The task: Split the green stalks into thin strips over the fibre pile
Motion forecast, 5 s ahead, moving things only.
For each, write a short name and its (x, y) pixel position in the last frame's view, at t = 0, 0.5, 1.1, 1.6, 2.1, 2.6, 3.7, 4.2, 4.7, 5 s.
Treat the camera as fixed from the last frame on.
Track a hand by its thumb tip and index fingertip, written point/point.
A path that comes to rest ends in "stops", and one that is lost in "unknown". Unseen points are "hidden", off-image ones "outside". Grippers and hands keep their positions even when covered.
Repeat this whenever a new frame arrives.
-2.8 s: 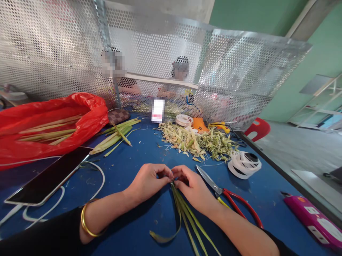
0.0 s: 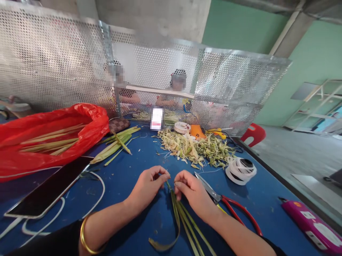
split green palm leaf: (178, 208) (185, 192) (175, 188) (163, 191) (162, 191) (162, 149) (155, 147) (157, 149) (157, 150) (158, 152)
red and yellow handled scissors: (222, 201) (222, 201) (222, 201) (222, 201) (222, 201) (218, 200) (208, 195) (190, 196) (188, 196) (188, 192)
left hand: (169, 175)/(169, 180) (174, 152)/(171, 161) (186, 169)/(184, 173) (182, 164)/(176, 169) (185, 163)/(181, 170) (174, 151)/(172, 148) (166, 146)/(164, 141) (165, 149)/(166, 143) (166, 149)/(165, 142) (164, 152)/(164, 138)
right hand: (176, 182)/(175, 184) (189, 168)/(186, 171) (195, 163)/(191, 166) (189, 169)/(186, 172) (187, 172)/(184, 175) (231, 215)/(225, 202) (220, 202)/(196, 184) (200, 179)/(177, 195) (197, 178)/(174, 192) (198, 176)/(173, 185)

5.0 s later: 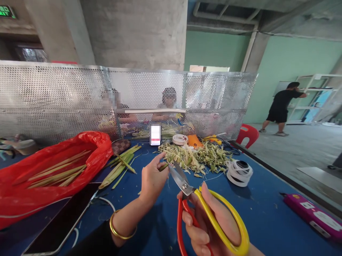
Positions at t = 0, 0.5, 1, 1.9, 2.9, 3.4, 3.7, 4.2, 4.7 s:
split green palm leaf: (162, 167) (163, 168) (147, 186) (161, 183) (180, 182) (173, 185) (176, 182) (179, 180) (172, 175)
red and yellow handled scissors: (193, 199) (193, 198) (199, 207) (193, 202) stops
left hand: (168, 166)/(166, 153) (168, 169)/(164, 152) (170, 152)/(165, 152) (175, 157)/(178, 158) (179, 157)/(180, 163) (182, 161)/(181, 168) (180, 158)/(180, 164) (179, 156)/(181, 165) (171, 151)/(170, 155)
right hand: (200, 183)/(180, 195) (196, 183)/(180, 195) (203, 220)/(196, 206) (177, 153)/(175, 155) (180, 153)/(180, 157) (178, 154)/(178, 157) (181, 151)/(181, 156) (181, 150)/(181, 156) (173, 157)/(173, 159)

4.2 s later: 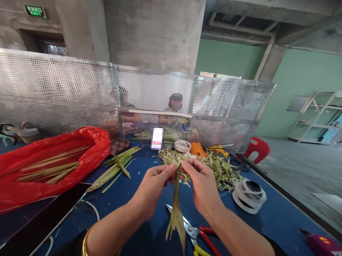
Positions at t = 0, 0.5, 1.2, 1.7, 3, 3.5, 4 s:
split green palm leaf: (176, 199) (168, 190) (163, 193) (165, 196) (167, 190) (162, 188) (167, 198)
left hand: (179, 167)/(180, 179) (171, 161)/(169, 165) (169, 161)/(167, 164) (173, 163)/(173, 168) (167, 157)/(166, 159) (169, 159)/(168, 163) (183, 183)/(182, 184)
right hand: (182, 161)/(182, 168) (172, 169)/(172, 169) (173, 171)/(173, 178) (178, 168)/(178, 177) (167, 182)/(172, 191) (182, 168)/(185, 177) (184, 165)/(178, 170)

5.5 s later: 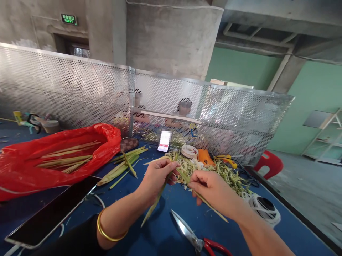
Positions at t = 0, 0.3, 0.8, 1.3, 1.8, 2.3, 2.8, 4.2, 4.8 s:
split green palm leaf: (163, 188) (167, 188) (171, 192) (172, 193) (169, 187) (183, 171) (188, 175) hidden (185, 175)
left hand: (179, 162)/(178, 168) (178, 164)/(180, 167) (182, 171)/(185, 171) (176, 164)/(179, 165) (175, 163)/(177, 164) (189, 176)/(188, 184) (201, 195)/(200, 202) unknown
right hand: (191, 186)/(194, 191) (186, 187)/(187, 193) (189, 179)/(188, 181) (178, 184)/(182, 194) (166, 195)/(163, 204) (194, 173)/(192, 174) (192, 176)/(192, 178) (170, 206)/(162, 195) (190, 172)/(189, 174)

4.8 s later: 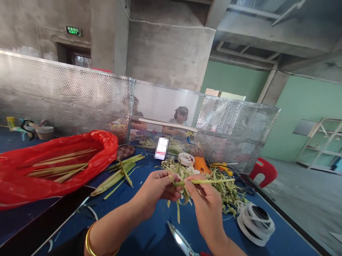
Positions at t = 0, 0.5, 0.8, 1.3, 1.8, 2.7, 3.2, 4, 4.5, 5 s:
split green palm leaf: (182, 184) (181, 184) (181, 188) (180, 191) (171, 197) (185, 201) (184, 201) (187, 200) (183, 197) (182, 203)
left hand: (180, 174)/(179, 181) (180, 171)/(182, 176) (183, 174)/(186, 181) (177, 175)/(181, 181) (174, 173)/(178, 176) (189, 184)/(185, 187) (187, 182)/(181, 187) (190, 185)/(187, 190) (180, 180)/(183, 184) (181, 181)/(184, 186)
right hand: (187, 182)/(186, 183) (185, 179)/(184, 183) (183, 179)/(183, 186) (180, 178)/(182, 188) (178, 197)/(171, 188) (181, 182)/(183, 188) (184, 182)/(181, 180) (182, 184)/(182, 184) (189, 182)/(186, 184) (186, 188)/(181, 184)

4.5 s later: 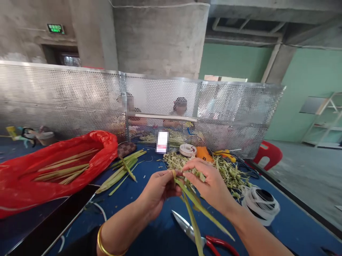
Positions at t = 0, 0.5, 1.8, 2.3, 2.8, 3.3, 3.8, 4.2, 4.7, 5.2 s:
split green palm leaf: (183, 188) (182, 194) (174, 194) (166, 187) (172, 186) (183, 176) (179, 178) (177, 177) (180, 180) (181, 177)
left hand: (179, 172)/(183, 175) (180, 172)/(183, 176) (175, 169)/(179, 170) (172, 169)/(175, 168) (175, 171)/(178, 172) (174, 168)/(180, 168) (174, 165)/(177, 169) (174, 162)/(176, 169) (179, 166)/(181, 174) (179, 165)/(179, 175)
right hand: (187, 173)/(184, 174) (186, 179)/(180, 175) (180, 189)/(171, 184) (175, 196)/(170, 193) (174, 199)/(167, 195) (187, 166)/(187, 172) (187, 171)/(187, 175) (186, 169)/(183, 173) (190, 167)/(186, 168) (191, 166)/(189, 164)

